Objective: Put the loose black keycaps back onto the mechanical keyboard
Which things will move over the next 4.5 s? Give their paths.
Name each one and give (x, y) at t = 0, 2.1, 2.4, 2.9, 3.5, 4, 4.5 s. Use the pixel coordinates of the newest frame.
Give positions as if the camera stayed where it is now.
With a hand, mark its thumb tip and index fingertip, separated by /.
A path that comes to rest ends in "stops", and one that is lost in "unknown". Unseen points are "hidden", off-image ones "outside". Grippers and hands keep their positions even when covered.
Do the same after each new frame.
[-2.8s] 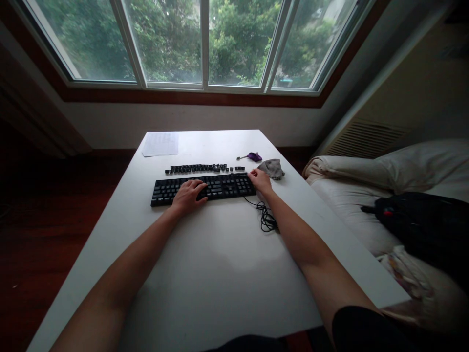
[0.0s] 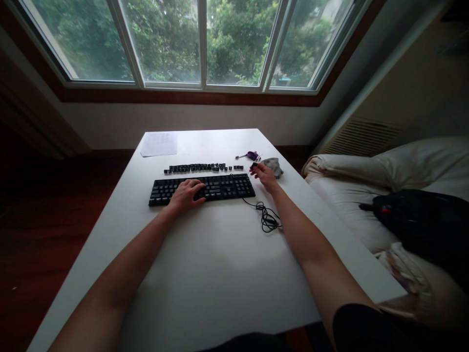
purple keycap puller: (255, 164) hidden (253, 168) (223, 181) (222, 183) (222, 184) (224, 188)
black keycap: hidden (253, 174) (248, 176) (218, 183) (215, 187) stops
left hand: (204, 199)/(207, 186) (204, 199)/(207, 186) (205, 198)/(208, 186) (217, 194)/(215, 186) (215, 193)/(213, 190) (211, 193)/(213, 187) (210, 192)/(211, 185)

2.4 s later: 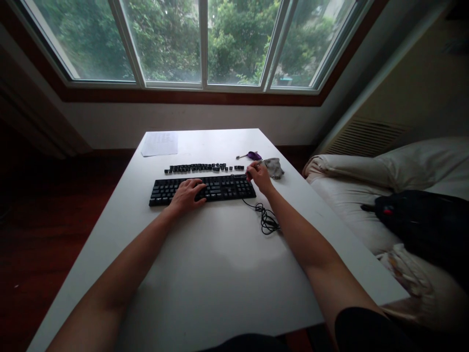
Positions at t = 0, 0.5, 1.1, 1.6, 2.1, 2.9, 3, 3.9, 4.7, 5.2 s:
purple keycap puller: (254, 168) (224, 181) (222, 183) (222, 185) (225, 188) (258, 179) stops
black keycap: (248, 176) (219, 183) (215, 187) (214, 188) (213, 187) hidden hidden (214, 188) stops
left hand: (206, 198)/(208, 186) (217, 194)/(216, 186) (215, 193)/(214, 190) (212, 193)/(213, 187) (211, 192)/(211, 185) (208, 190)/(206, 186) (208, 191)/(206, 186) (215, 194)/(212, 187) (211, 188)/(211, 186) (212, 190)/(213, 185)
right hand: (247, 167)/(250, 171) (224, 175)/(221, 179) (221, 180)/(218, 183) (219, 183)/(217, 183) (217, 187)/(214, 186) (260, 180)/(254, 177) (260, 180)/(253, 178) (217, 192)/(215, 191) stops

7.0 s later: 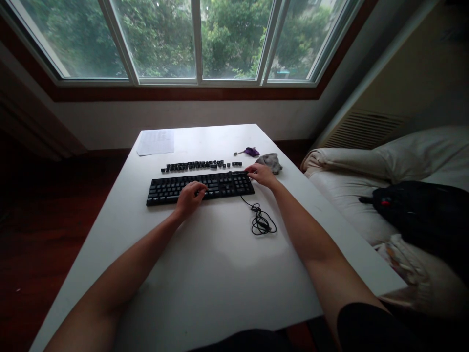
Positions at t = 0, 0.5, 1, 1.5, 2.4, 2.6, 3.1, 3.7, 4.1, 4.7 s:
right hand: (249, 175)/(245, 172) (249, 176)/(245, 173) (248, 170)/(249, 174) (246, 172)/(248, 174) (248, 172)/(249, 174) (248, 171)/(250, 173) (248, 176)/(250, 175) (249, 172)/(246, 172) (245, 160)/(243, 159) (241, 166)/(241, 162)

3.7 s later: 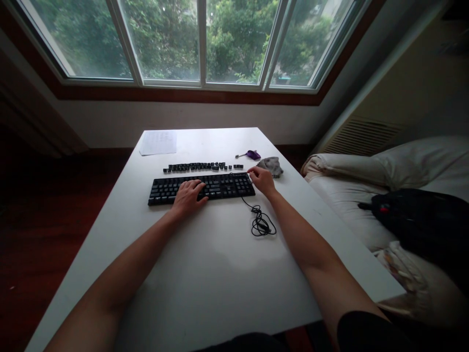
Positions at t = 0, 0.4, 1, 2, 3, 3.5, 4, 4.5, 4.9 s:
right hand: (251, 174)/(247, 175) (246, 163)/(245, 161) (243, 168)/(242, 164) (245, 177)/(242, 176) (240, 167)/(244, 172) (243, 167)/(245, 172) (244, 174)/(243, 173) (241, 168)/(242, 166) (240, 168)/(239, 163)

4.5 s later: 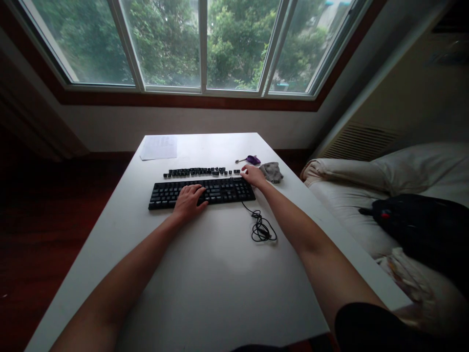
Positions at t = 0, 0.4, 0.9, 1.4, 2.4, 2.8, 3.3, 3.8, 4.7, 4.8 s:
right hand: (242, 174)/(243, 172) (241, 173)/(239, 168) (243, 172)/(242, 169) (243, 177)/(241, 174) (242, 183)/(239, 181) (240, 175)/(240, 177) (237, 177)/(238, 178) (242, 178)/(240, 177) (238, 173)/(237, 169) (238, 173)/(236, 169)

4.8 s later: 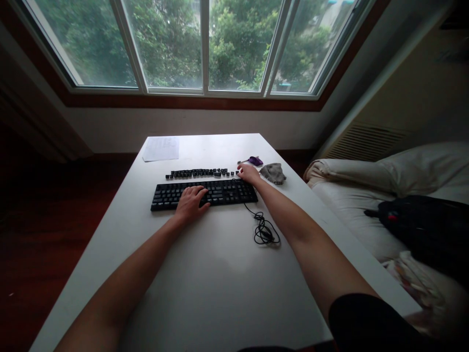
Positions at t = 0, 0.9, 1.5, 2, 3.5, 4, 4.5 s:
right hand: (239, 174)/(238, 170) (238, 178)/(235, 174) (241, 182)/(238, 181) (240, 184)/(237, 182) (232, 174)/(233, 171) (234, 173)/(233, 171) (234, 179)/(231, 177)

